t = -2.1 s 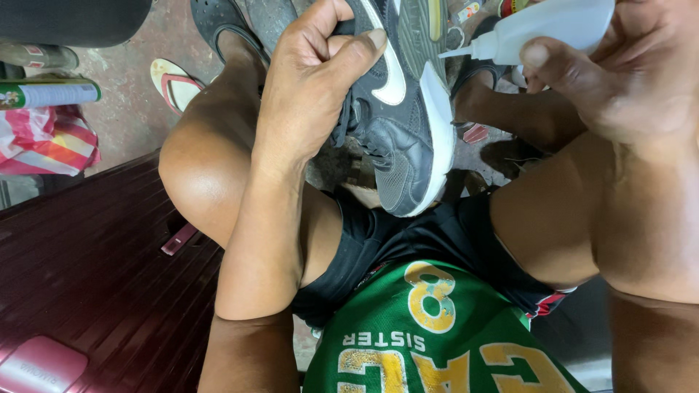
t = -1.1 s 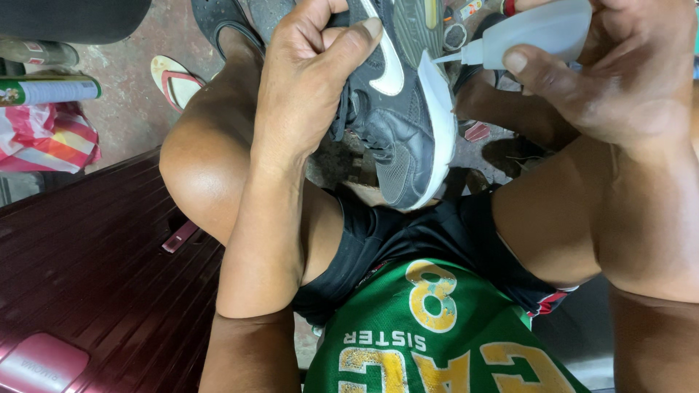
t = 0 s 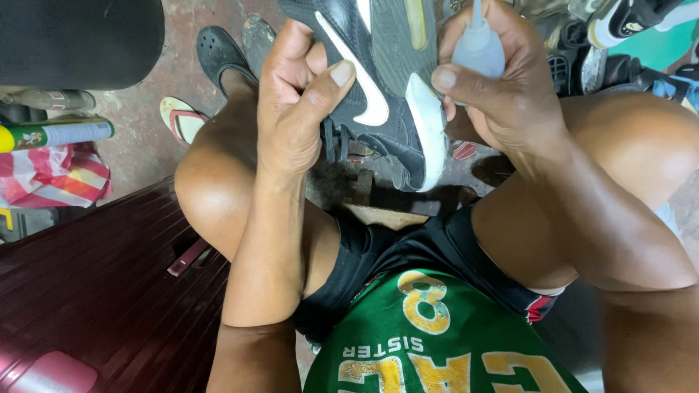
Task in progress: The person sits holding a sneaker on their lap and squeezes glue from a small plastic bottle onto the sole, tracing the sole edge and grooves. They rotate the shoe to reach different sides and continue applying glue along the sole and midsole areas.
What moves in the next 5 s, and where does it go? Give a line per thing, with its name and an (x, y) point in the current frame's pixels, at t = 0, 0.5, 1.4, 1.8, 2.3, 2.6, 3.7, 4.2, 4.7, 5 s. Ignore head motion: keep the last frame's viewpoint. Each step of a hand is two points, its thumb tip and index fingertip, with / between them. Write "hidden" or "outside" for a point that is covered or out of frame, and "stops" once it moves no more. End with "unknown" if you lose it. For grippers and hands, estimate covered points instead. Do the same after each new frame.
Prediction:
black and gray sneaker: (382, 82) (376, 83) (370, 83) (361, 76) (339, 62) (322, 52) (407, 193) (401, 65) (390, 6) (388, 11)
small translucent plastic glue bottle: (478, 52) (469, 63) (459, 65) (509, 9) (471, 50) (452, 58) (488, 127) (573, 39) (489, 37) (486, 37)
left hand: (345, 72)/(342, 24) (390, 103)/(365, 51) (379, 84)/(360, 38) (333, 74)/(329, 17) (210, 26)/outside (199, 22)/outside (362, 147)/(382, 144) (322, 44)/(358, 43) (301, 12)/outside (305, 23)/outside
right hand: (438, 75)/(447, 61) (427, 96)/(442, 79) (416, 102)/(423, 84) (459, 34)/(466, 37) (435, 95)/(436, 57) (421, 110)/(417, 51) (482, 186)/(460, 141) (529, 64)/(524, 39) (436, 61)/(445, 8) (433, 62)/(443, 21)

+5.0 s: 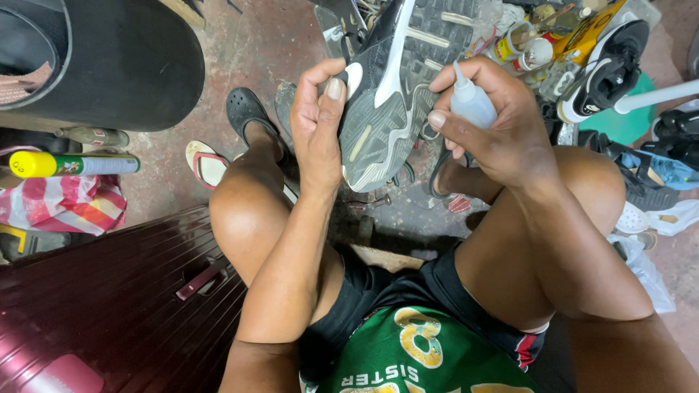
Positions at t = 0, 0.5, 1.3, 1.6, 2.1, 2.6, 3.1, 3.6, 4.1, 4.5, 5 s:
black and gray sneaker: (399, 82) (398, 85) (376, 95) (372, 95) (388, 98) (394, 97) (399, 99) (394, 97) (370, 93) (383, 80) (421, 76)
small translucent plastic glue bottle: (472, 104) (473, 118) (453, 149) (491, 141) (502, 121) (496, 115) (490, 116) (495, 113) (506, 103) (497, 94) (492, 82)
left hand: (336, 86)/(343, 65) (334, 94)/(338, 68) (302, 95)/(324, 72) (294, 95)/(323, 71) (302, 105)/(327, 79) (313, 104)/(333, 79) (314, 108)/(334, 75) (312, 105)/(332, 79) (289, 94)/(322, 73) (303, 89)/(351, 46) (395, 112)/(389, 38)
right hand: (432, 119)/(439, 91) (435, 132)/(434, 99) (415, 163)/(419, 136) (478, 161)/(490, 118) (491, 127)/(517, 89) (479, 125)/(512, 91) (473, 127)/(505, 89) (477, 127)/(511, 84) (492, 121)/(525, 78) (450, 106)/(477, 88) (443, 83)/(471, 55)

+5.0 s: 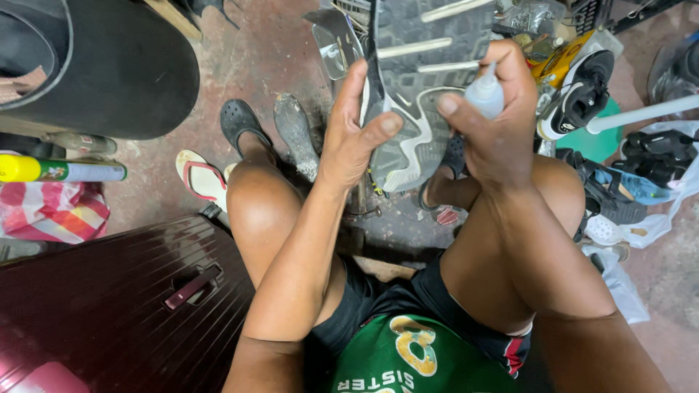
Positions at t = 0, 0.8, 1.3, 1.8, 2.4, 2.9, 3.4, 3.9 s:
black and gray sneaker: (419, 87) (396, 90) (389, 89) (360, 103) (365, 121) (369, 126) stops
small translucent plastic glue bottle: (485, 95) (466, 72) (451, 81) (454, 110) (454, 122) (447, 138) stops
left hand: (397, 120)/(389, 54) (375, 105)/(378, 54) (354, 91)/(369, 61) (312, 90)/(339, 71) (340, 109)/(340, 84) (343, 109)/(345, 83) (346, 109)/(346, 92) (347, 111)/(347, 91)
right hand: (440, 94)/(466, 70) (428, 82)/(445, 57) (414, 93)/(428, 65) (441, 122)/(456, 98) (449, 129)/(458, 101) (439, 146)/(447, 118) (437, 153)/(443, 124) (435, 153)/(443, 122)

